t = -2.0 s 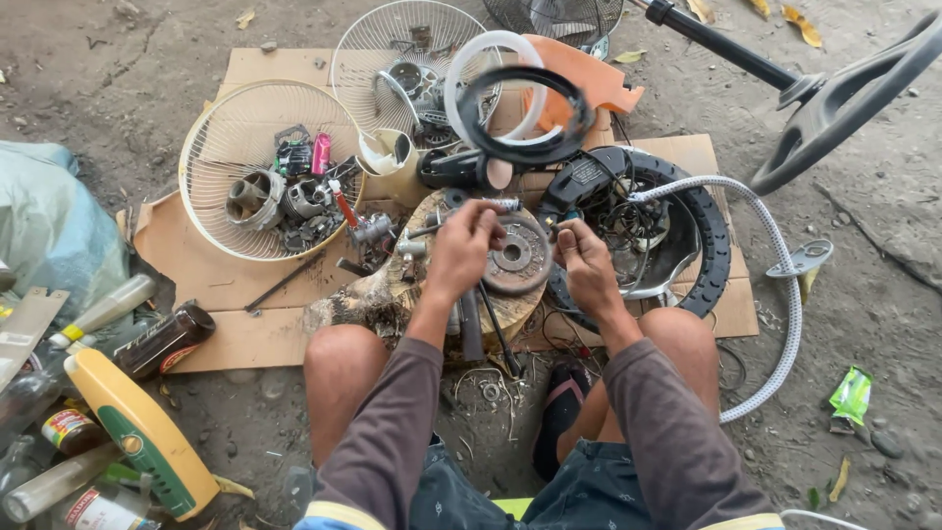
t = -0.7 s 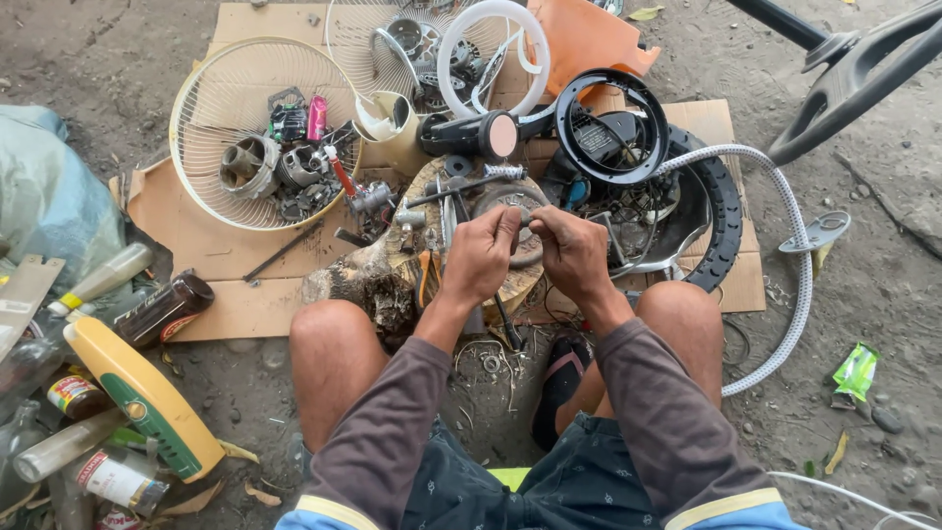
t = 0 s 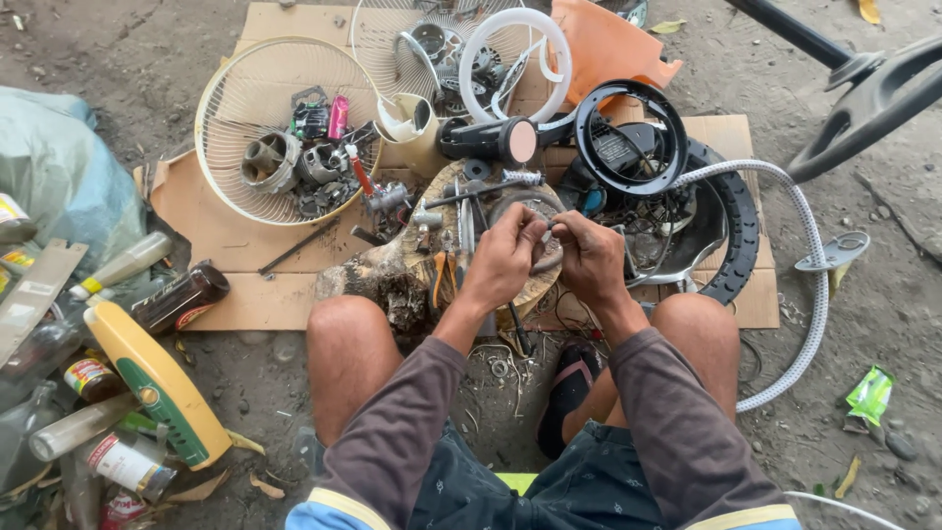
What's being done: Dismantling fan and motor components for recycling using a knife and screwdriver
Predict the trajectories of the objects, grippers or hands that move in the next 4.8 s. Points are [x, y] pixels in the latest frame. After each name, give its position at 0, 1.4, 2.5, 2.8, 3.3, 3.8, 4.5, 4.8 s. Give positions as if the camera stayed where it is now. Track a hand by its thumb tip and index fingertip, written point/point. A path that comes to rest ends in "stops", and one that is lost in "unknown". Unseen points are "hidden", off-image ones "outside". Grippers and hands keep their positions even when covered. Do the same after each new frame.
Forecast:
large black ring light: [674, 228] [674, 228] [674, 228] [677, 224] [684, 223] [701, 181] [782, 34] [840, 54]
left hand: [545, 221]/[546, 235] [448, 201]/[452, 197] [466, 234]/[465, 221] [465, 236]/[463, 225] [483, 253]/[480, 241] [488, 246]/[487, 233] [495, 243]/[496, 230] [492, 225]/[491, 211]
right hand: [553, 221]/[548, 228] [571, 216]/[568, 214] [598, 267]/[601, 266] [640, 282]/[646, 312] [671, 290]/[656, 313] [726, 194]/[725, 219] [779, 120]/[834, 81] outside

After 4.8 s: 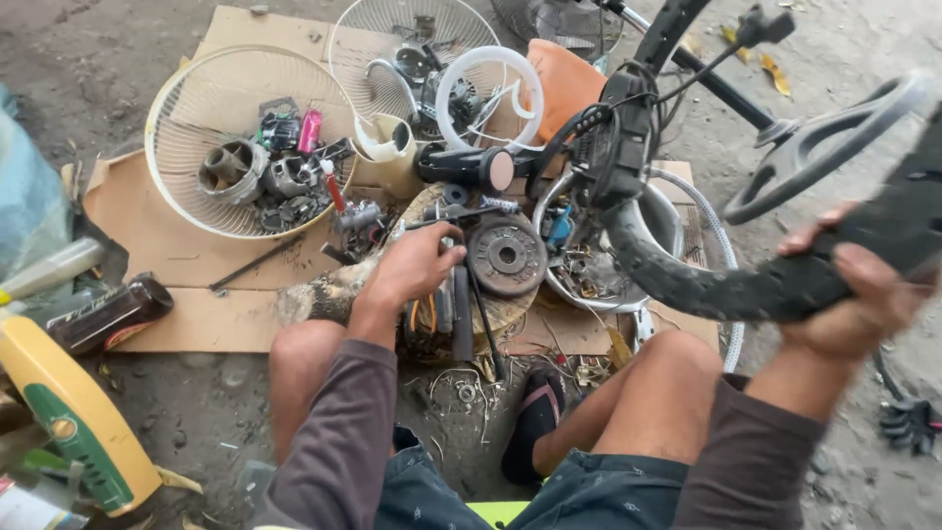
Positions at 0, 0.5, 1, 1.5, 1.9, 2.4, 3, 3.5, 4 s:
large black ring light: [780, 140] [680, 140] [663, 137] [661, 133] [656, 128] [631, 80] [743, 65] [797, 102] [758, 83]
thin black cable: [603, 121] [603, 121] [603, 121] [497, 154] [488, 170] hidden hidden [548, 60] [504, 143]
left hand: [459, 252]/[457, 238] [444, 249]/[440, 239] [498, 241]/[477, 216] [504, 182]/[506, 177] [481, 203]/[485, 174] [502, 235]/[504, 221] [484, 227]/[483, 203] [530, 335]/[545, 324] [472, 211]/[453, 158]
right hand: [851, 255]/[893, 206] [785, 201]/[781, 152] [757, 189]/[759, 139] [753, 219]/[761, 173] [753, 203]/[761, 174] [709, 222]/[695, 172] [767, 190]/[758, 181] [824, 250]/[813, 230] [780, 256]/[774, 213]

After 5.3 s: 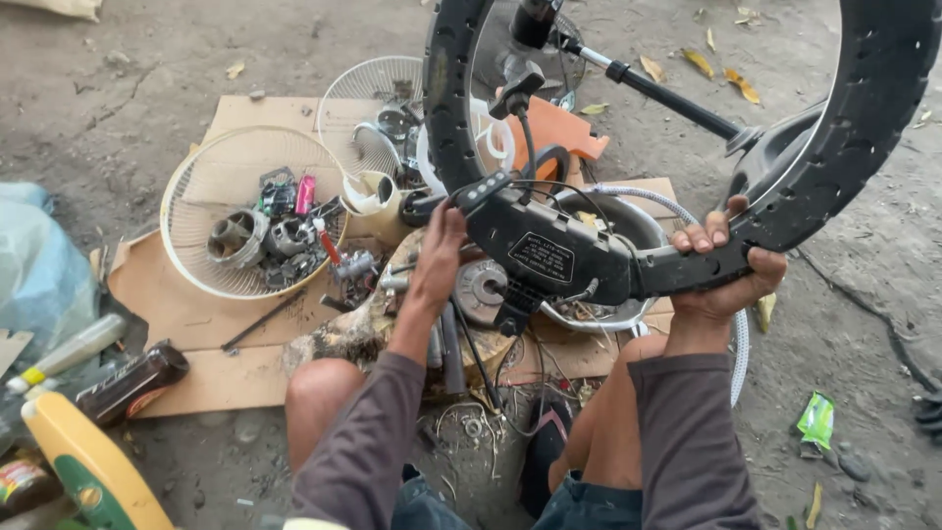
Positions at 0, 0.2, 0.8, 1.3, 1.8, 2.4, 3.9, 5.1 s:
large black ring light: [662, 103] [661, 89] [706, 61] [667, 88] [694, 88] [668, 133] [667, 117] [690, 126]
orange-handled pliers: hidden hidden hidden hidden hidden [405, 344] [467, 269] [542, 303]
thin black cable: [493, 188] [470, 213] [483, 196] [485, 194] [501, 204] [509, 195] stops
left hand: [450, 214]/[466, 195] [491, 238]/[479, 212] [477, 219]/[479, 220] [470, 234]/[465, 209] [499, 259]/[502, 245] [408, 334]/[397, 347] [502, 283]/[494, 277] [534, 349]/[544, 333]
right hand: [762, 255]/[743, 197] [766, 245]/[746, 181] [756, 209]/[735, 213] [668, 215]/[657, 218] [665, 226]/[655, 223] [680, 223]/[656, 218] [654, 228]/[642, 228] [638, 230]/[655, 214]

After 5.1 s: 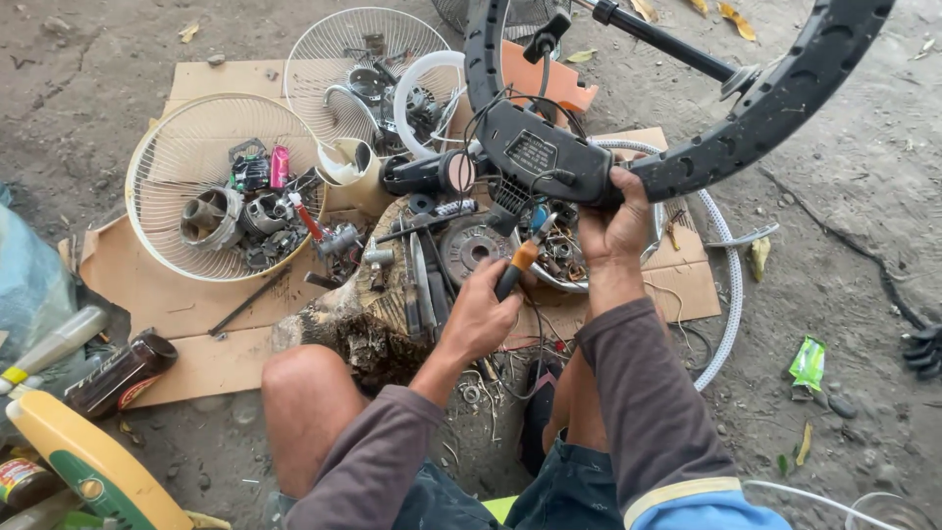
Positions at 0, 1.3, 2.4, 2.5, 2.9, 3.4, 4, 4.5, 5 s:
large black ring light: [670, 52] [644, 64] [582, 71] [574, 68] [555, 68] [632, 77] [620, 67] [615, 57] [570, 32]
orange-handled pliers: [524, 255] [441, 269] [447, 286] stops
thin black cable: [474, 130] [474, 130] [474, 130] [474, 130] [474, 130] [539, 255] [557, 324] [552, 314] [496, 119]
left hand: [519, 303]/[529, 286] [454, 300]/[441, 288] [576, 219]/[556, 244] [575, 219]/[554, 244] [575, 226]/[559, 258] [548, 260]/[568, 262] [540, 309]/[560, 305] [524, 301]/[549, 301] [519, 122]/[503, 137]
right hand: [619, 172]/[637, 153] [628, 176]/[638, 155] [625, 175]/[628, 165] [622, 176]/[624, 165] [618, 176]/[616, 164] [668, 170]/[652, 167] [664, 176]/[653, 166] [644, 184]/[641, 164] [631, 192]/[627, 155]

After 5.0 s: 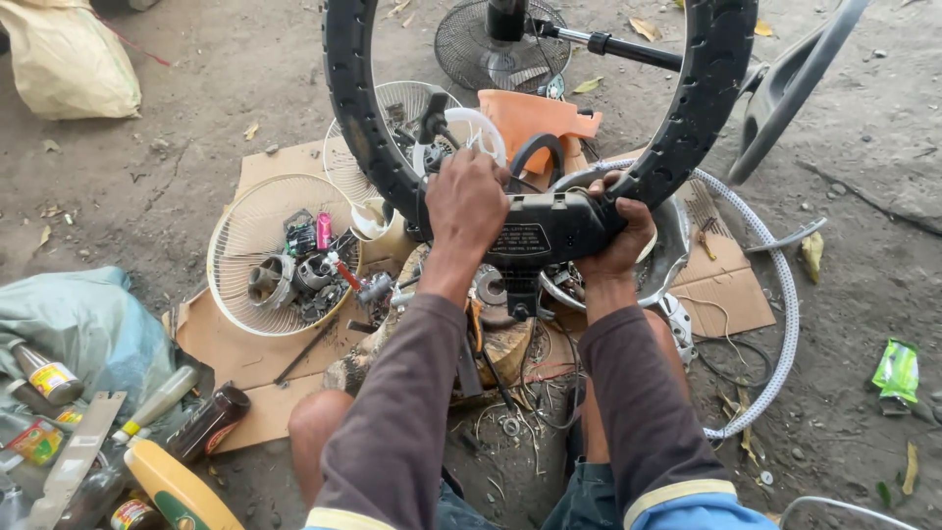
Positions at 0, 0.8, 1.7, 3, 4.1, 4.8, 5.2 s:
large black ring light: [536, 81] [548, 83] [599, 71] [615, 80] [631, 77] [589, 64] [513, 43]
thin black cable: [493, 165] [487, 175] [516, 333] [291, 86] [441, 97] [441, 225] [446, 213]
left hand: [504, 166]/[496, 180] [578, 187]/[568, 185] [515, 355]/[508, 341] [188, 95]/[210, 100] [382, 98]/[393, 92] [429, 233]/[427, 224] [460, 252]/[432, 226]
right hand: [626, 209]/[615, 175] [635, 198]/[618, 175] [660, 196]/[640, 185] [659, 199]/[655, 175] [677, 203]/[669, 172] [703, 204]/[661, 171] [662, 201]/[608, 175]

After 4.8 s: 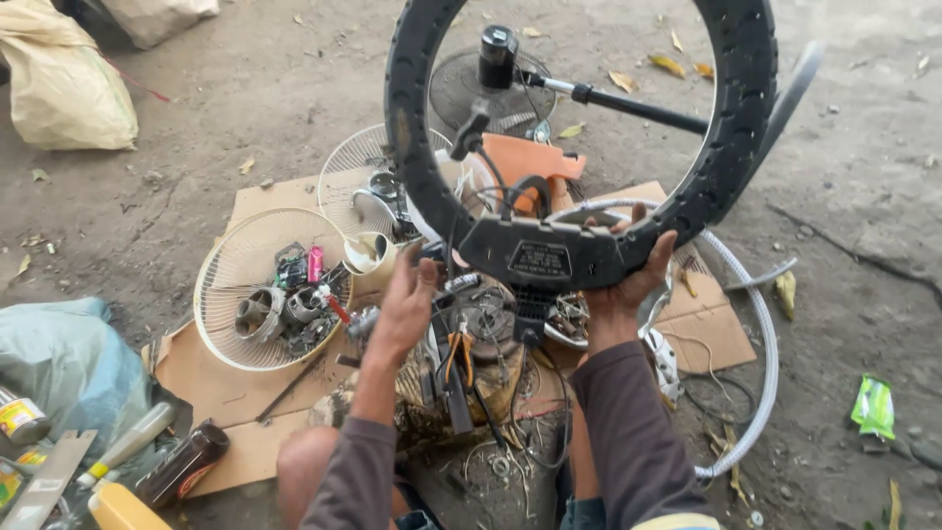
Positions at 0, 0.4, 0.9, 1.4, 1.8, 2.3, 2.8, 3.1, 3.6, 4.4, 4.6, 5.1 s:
large black ring light: [577, 110] [510, 89] [600, 92] [585, 119] [631, 100] [642, 118] [630, 120] [641, 119] [635, 126] [627, 124] [609, 127] [592, 125]
thin black cable: [442, 250] [443, 239] [448, 257] [312, 341] [427, 260] [461, 266] [355, 136] [135, 238] [217, 169] hidden hidden hidden
left hand: [433, 256]/[427, 249] [457, 277]/[428, 252] [448, 265]/[457, 269] [208, 313]/[233, 299] [399, 266]/[395, 244] [452, 299]/[471, 295] [264, 120]/[285, 125] [172, 75]/[176, 72] [305, 87]/[305, 86] [458, 186]/[459, 178] [492, 216]/[493, 218] [450, 115]/[441, 107]
right hand: [680, 236]/[642, 206] [644, 232]/[593, 208] [665, 234]/[632, 236] [654, 234]/[630, 239] [671, 235]/[633, 238] [689, 242]/[654, 239] [671, 246]/[637, 248] [678, 245]/[645, 246] [673, 249]/[642, 252] [661, 251]/[631, 248] [655, 249]/[632, 245] [649, 249]/[624, 248]

